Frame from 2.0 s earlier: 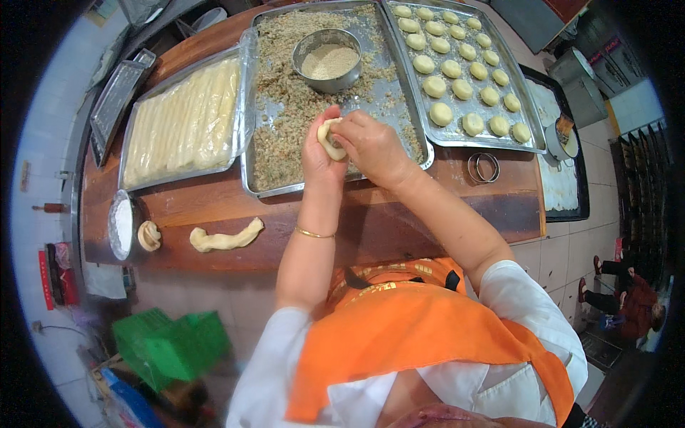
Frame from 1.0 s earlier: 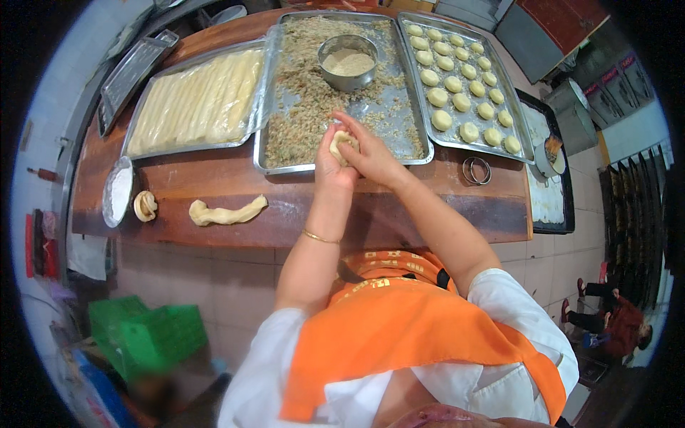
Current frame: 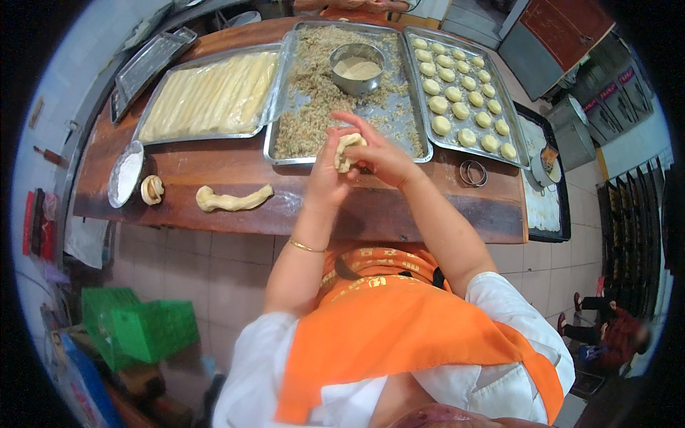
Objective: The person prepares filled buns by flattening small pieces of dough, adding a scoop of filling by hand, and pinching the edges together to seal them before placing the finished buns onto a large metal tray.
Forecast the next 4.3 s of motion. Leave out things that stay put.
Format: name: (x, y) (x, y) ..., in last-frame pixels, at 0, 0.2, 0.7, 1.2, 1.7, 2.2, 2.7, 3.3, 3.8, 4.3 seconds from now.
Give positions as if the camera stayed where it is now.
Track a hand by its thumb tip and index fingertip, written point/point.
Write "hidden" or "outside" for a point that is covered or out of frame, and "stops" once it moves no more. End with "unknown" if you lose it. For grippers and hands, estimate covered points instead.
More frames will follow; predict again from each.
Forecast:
round filled dough bun: (348, 152) (347, 162) (356, 159) (364, 164) (370, 169) (380, 166) (382, 168) stops
left hand: (330, 128)/(347, 128) (331, 137)/(346, 139) (336, 146)/(356, 136) (342, 148)/(361, 142) (349, 149)/(368, 150) (358, 149)/(375, 152) (357, 153)/(378, 160) (366, 155)/(384, 159) (370, 158)/(383, 155) (372, 159)/(386, 163)
right hand: (349, 146)/(336, 116) (342, 169)/(328, 139) (341, 175)/(336, 135) (345, 171)/(338, 147) (351, 174)/(340, 155) (361, 162)/(345, 150) (364, 159)/(344, 147) (383, 147)/(348, 148) (399, 136)/(355, 142) (406, 134)/(356, 146)

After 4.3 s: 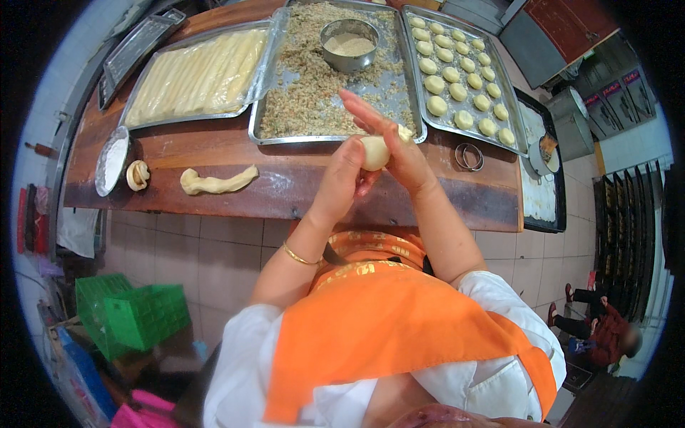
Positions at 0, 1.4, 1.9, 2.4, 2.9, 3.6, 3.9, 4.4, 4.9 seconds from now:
round filled dough bun: (372, 152) (351, 150) (346, 155) (350, 159) (354, 164) (335, 171) (315, 186) (310, 188) (305, 188)
small dough scrap: hidden hidden hidden hidden hidden (365, 146) (356, 185) stops
left hand: (360, 140)/(376, 144) (332, 142)/(350, 138) (327, 141)/(349, 138) (328, 143)/(353, 147) (337, 140)/(359, 149) (348, 180)/(346, 157) (318, 177)/(314, 164) (306, 151)/(285, 151) (304, 153)/(281, 153)
right hand: (397, 114)/(343, 126) (368, 141)/(370, 139) (367, 146)/(369, 142) (369, 154)/(369, 147) (371, 163)/(370, 154) (366, 152)/(363, 144) (363, 182)/(357, 162) (386, 175)/(384, 164) (393, 173)/(392, 164)

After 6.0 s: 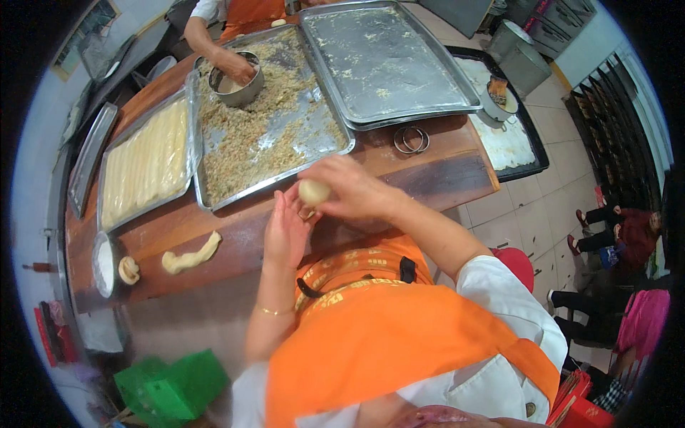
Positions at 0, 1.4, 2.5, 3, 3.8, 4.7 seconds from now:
round filled dough bun: (314, 192) (385, 166) (415, 169) (415, 167) (407, 169) (371, 95)
left hand: (274, 192)/(303, 184) (296, 211)/(304, 208) (318, 210)/(325, 209) (317, 208)/(325, 207) (311, 214)/(319, 212) (297, 221)/(307, 217)
right hand: (322, 204)/(305, 174) (388, 176)/(384, 153) (416, 176)/(413, 154) (417, 174)/(412, 154) (408, 178)/(402, 157) (366, 104)/(366, 84)

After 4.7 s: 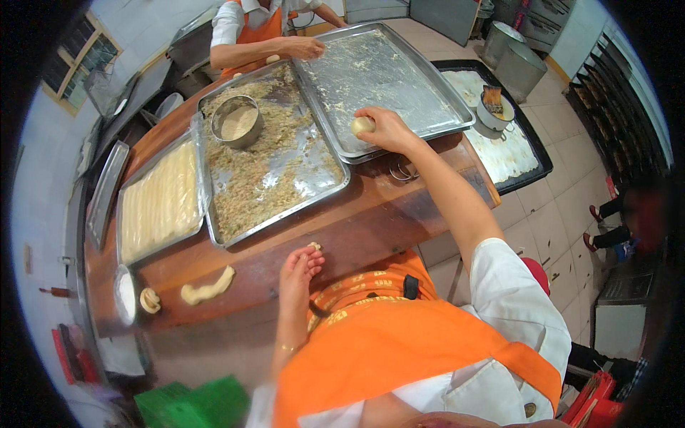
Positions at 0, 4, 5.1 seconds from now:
right hand: (359, 135)/(357, 115) (555, 348)/(605, 317) (315, 237)/(312, 235)

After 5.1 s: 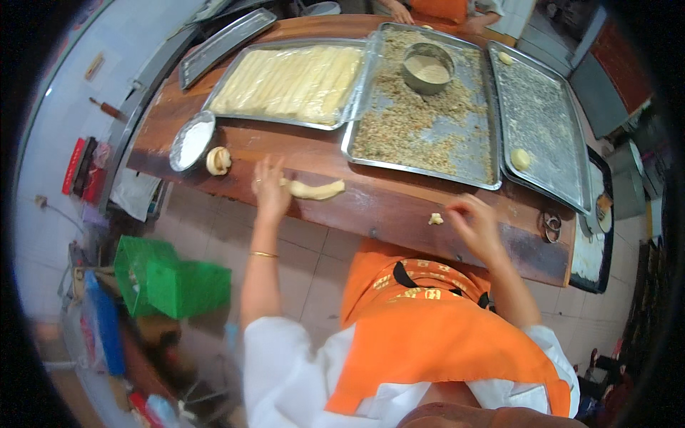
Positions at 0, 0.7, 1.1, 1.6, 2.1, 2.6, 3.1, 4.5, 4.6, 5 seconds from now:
long dough strip: (312, 192) (360, 198) (367, 201) (357, 190) (387, 209) (371, 209) (361, 206) (350, 205) (350, 206) (343, 205)
left hand: (281, 184)/(286, 159) (324, 206)/(316, 195) (345, 191)/(347, 179) (354, 195)/(352, 176) (327, 171)/(337, 187) (348, 191)/(343, 179) (398, 216)/(402, 197) (387, 208)/(385, 195) (384, 214)/(385, 201) (386, 212)/(387, 208)
right hand: (451, 212)/(448, 208) (402, 211)/(402, 201) (386, 207)/(383, 193) (359, 205)/(359, 188) (355, 214)/(363, 203) (386, 223)/(390, 206) (406, 212)/(412, 203) (390, 217)/(392, 214) (390, 216)/(393, 214) (393, 215)/(397, 211)

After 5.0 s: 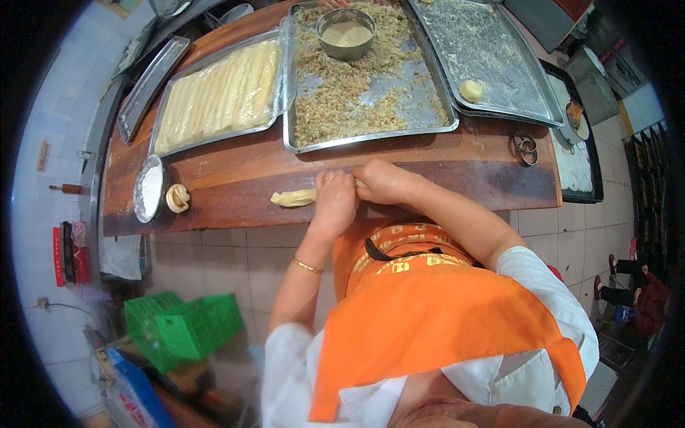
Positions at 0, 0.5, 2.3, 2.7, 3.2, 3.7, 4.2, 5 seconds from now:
palm-sized dough piece: hidden (397, 163) (416, 197) (418, 193) (421, 189) (367, 173) (355, 159) (363, 164)
left hand: (350, 189)/(350, 185) (352, 189)/(350, 181) (444, 175)/(458, 145) (453, 192)/(469, 163) (417, 192)/(427, 167) (357, 168)/(363, 158) (342, 151)/(346, 142) (352, 153)/(357, 143)
right hand: (357, 189)/(361, 184) (394, 153)/(382, 157) (471, 167)/(466, 164) (473, 176)/(468, 173) (447, 149)/(443, 142) (382, 66)/(380, 58) (331, 84)/(326, 71) (358, 120)/(359, 107)

